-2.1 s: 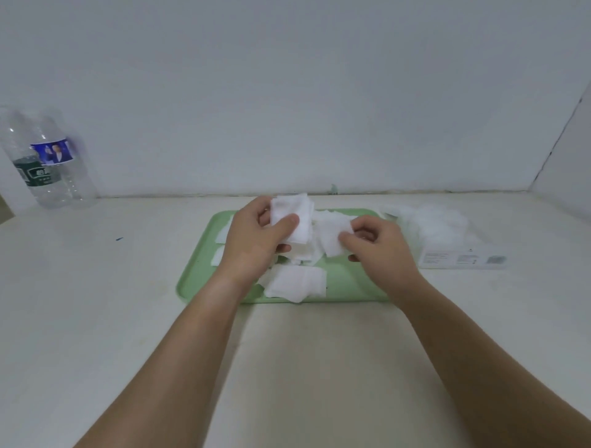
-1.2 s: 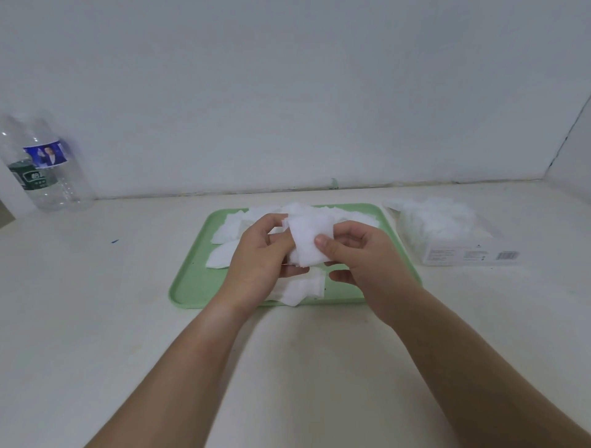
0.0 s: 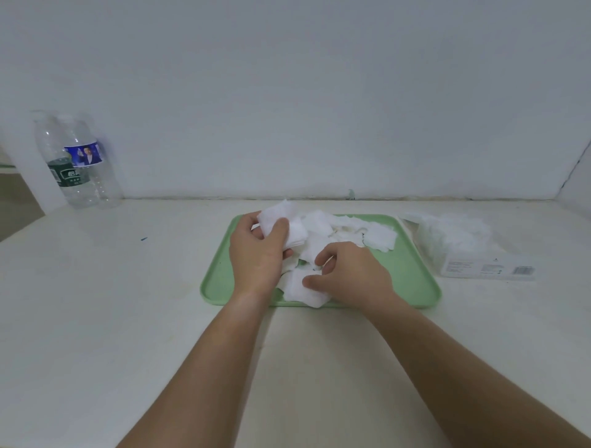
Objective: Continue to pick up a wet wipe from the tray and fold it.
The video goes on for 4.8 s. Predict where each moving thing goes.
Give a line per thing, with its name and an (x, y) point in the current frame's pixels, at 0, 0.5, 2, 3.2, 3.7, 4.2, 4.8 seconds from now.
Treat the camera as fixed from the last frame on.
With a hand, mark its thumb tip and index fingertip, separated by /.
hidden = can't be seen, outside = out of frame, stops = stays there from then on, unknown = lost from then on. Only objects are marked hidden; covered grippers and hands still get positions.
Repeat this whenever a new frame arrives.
stack of white wet wipes: (284, 224) (287, 222) (315, 235) (290, 231) (288, 230) (298, 236) (317, 237)
white wet wipe: (309, 285) (342, 246) (315, 234) hidden hidden hidden hidden
white wet wipe: hidden (318, 285) (318, 285) (307, 285) (323, 262) (351, 249) (335, 248)
left hand: (282, 223)/(274, 218) (286, 221)/(278, 215) (312, 232)/(312, 225) (288, 229)/(292, 228) (285, 229)/(290, 228) (297, 231)/(300, 230) (320, 242)/(315, 226)
right hand: (304, 279)/(318, 264) (348, 238)/(344, 233) (351, 228)/(347, 244) (308, 275)/(325, 281) (337, 239)/(339, 249) (355, 231)/(356, 233) (352, 230)/(360, 219)

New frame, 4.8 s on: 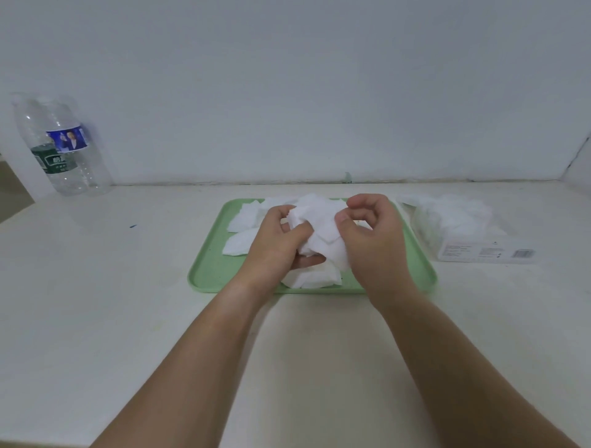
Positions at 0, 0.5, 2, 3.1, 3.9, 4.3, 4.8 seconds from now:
stack of white wet wipes: (307, 222) (307, 220) (312, 233) (275, 207) (322, 225) (332, 230) (371, 230)
white wet wipe: (325, 233) (320, 230) (317, 246) (316, 251) (330, 228) hidden hidden
left hand: (310, 227)/(305, 211) (313, 228)/(317, 214) (313, 221)/(322, 229) (275, 206)/(277, 203) (332, 223)/(320, 210) (318, 205)/(334, 217) (373, 236)/(372, 206)
right hand: (342, 213)/(350, 202) (334, 215)/(345, 193) (330, 224)/(339, 200) (317, 233)/(323, 217) (341, 211)/(351, 201) (348, 211)/(356, 204) (368, 217)/(371, 184)

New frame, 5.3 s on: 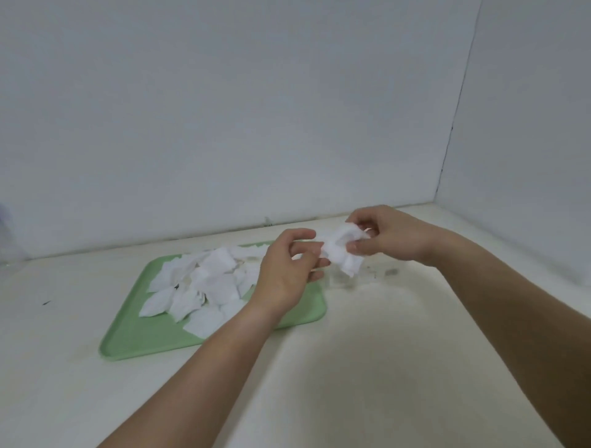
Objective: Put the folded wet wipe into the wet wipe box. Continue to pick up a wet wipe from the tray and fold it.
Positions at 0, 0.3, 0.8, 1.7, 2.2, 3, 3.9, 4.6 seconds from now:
stack of white wet wipes: (344, 248) (380, 231) (361, 247) hidden hidden hidden hidden hidden
stack of white wet wipes: hidden hidden hidden hidden hidden (259, 256) (234, 264) (196, 279)
left hand: (315, 250)/(314, 237) (338, 247)/(335, 238) (352, 256)/(329, 233) (292, 249)/(296, 232) (229, 244)/(234, 236) (248, 255)/(242, 238) (234, 260)/(236, 257) (201, 275)/(194, 259)
right hand: (347, 248)/(345, 239) (388, 233)/(379, 218) (364, 255)/(360, 240) (337, 216)/(322, 204) (282, 259)/(283, 255) (264, 258)/(259, 250) (263, 262)/(258, 255) (227, 310)/(243, 296)

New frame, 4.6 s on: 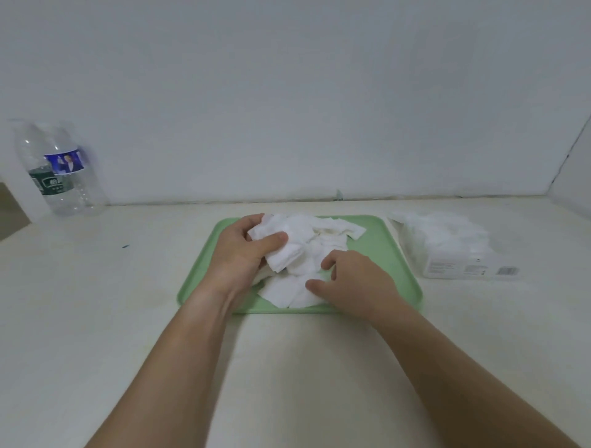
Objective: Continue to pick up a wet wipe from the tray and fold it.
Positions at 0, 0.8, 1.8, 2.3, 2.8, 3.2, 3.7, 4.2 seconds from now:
stack of white wet wipes: (282, 242) (292, 244) (299, 242) (301, 240) (304, 243) (301, 241) (316, 247) (323, 257)
white wet wipe: (307, 290) (356, 250) (326, 268) (329, 294) (333, 289) (350, 285) (331, 256) (327, 260)
left hand: (290, 238)/(280, 220) (302, 243)/(290, 222) (312, 244)/(306, 235) (306, 235)/(304, 235) (298, 223)/(318, 229) (301, 240)/(304, 232) (325, 256)/(326, 241) (310, 241)/(328, 242)
right hand: (309, 281)/(323, 269) (355, 252)/(363, 232) (327, 255)/(319, 258) (320, 281)/(310, 269) (327, 277)/(310, 254) (340, 272)/(340, 267) (329, 247)/(330, 248) (326, 244)/(334, 252)

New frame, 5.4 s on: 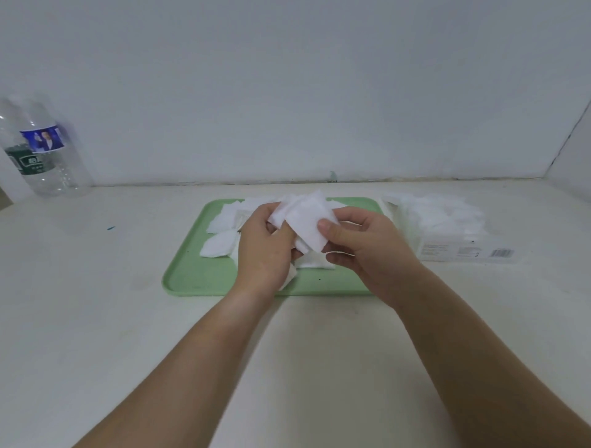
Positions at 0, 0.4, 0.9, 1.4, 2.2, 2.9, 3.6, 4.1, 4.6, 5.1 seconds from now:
stack of white wet wipes: (303, 222) (308, 226) (306, 224) (271, 214) (299, 223) (321, 237) (250, 215) (240, 226) (244, 230) (251, 235)
white wet wipe: (317, 260) (317, 260) (317, 260) (317, 260) (329, 228) (325, 234) hidden hidden hidden hidden
white wet wipe: (278, 274) (278, 274) (278, 274) (278, 274) (278, 274) (278, 274) (278, 274) (278, 274) (278, 269) (306, 253)
left hand: (296, 221)/(294, 210) (306, 221)/(309, 215) (313, 233)/(307, 216) (273, 217)/(266, 197) (302, 236)/(290, 212) (315, 235)/(314, 227) (248, 212)/(248, 204) (236, 220)/(235, 212) (239, 225)/(238, 217) (251, 231)/(250, 220)
right hand: (319, 224)/(317, 222) (318, 227)/(324, 230) (320, 225)/(332, 241) (313, 251)/(329, 235) (328, 233)/(325, 216) (329, 227)/(333, 223) (295, 253)/(303, 263) (287, 265)/(295, 262) (287, 267)/(299, 267) (306, 257)/(316, 257)

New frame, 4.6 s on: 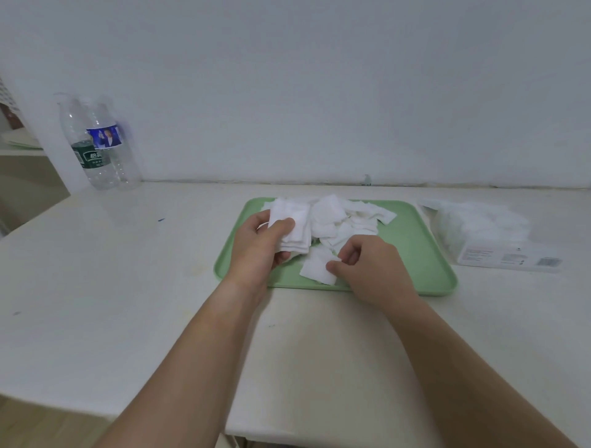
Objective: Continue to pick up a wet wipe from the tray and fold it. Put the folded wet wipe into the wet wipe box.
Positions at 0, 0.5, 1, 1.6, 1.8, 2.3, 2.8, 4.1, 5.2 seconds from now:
stack of white wet wipes: (291, 226) (299, 230) (304, 233) (328, 247) (334, 246) (360, 237) (503, 212) (523, 228) hidden
white wet wipe: (319, 265) (348, 251) (364, 216) (331, 242) (337, 242) hidden hidden hidden hidden
left hand: (288, 221)/(285, 213) (300, 226)/(297, 216) (305, 229)/(300, 218) (333, 249)/(330, 229) (328, 244)/(336, 230) (361, 231)/(365, 224) (499, 226)/(481, 192) (516, 217)/(495, 207) (327, 210)/(334, 213)
right hand: (330, 264)/(343, 264) (349, 255)/(360, 255) (371, 220)/(376, 210) (346, 241)/(345, 231) (349, 239)/(353, 233) (363, 230)/(377, 221) (505, 213)/(501, 202) (530, 233)/(517, 221) (359, 239)/(357, 240)

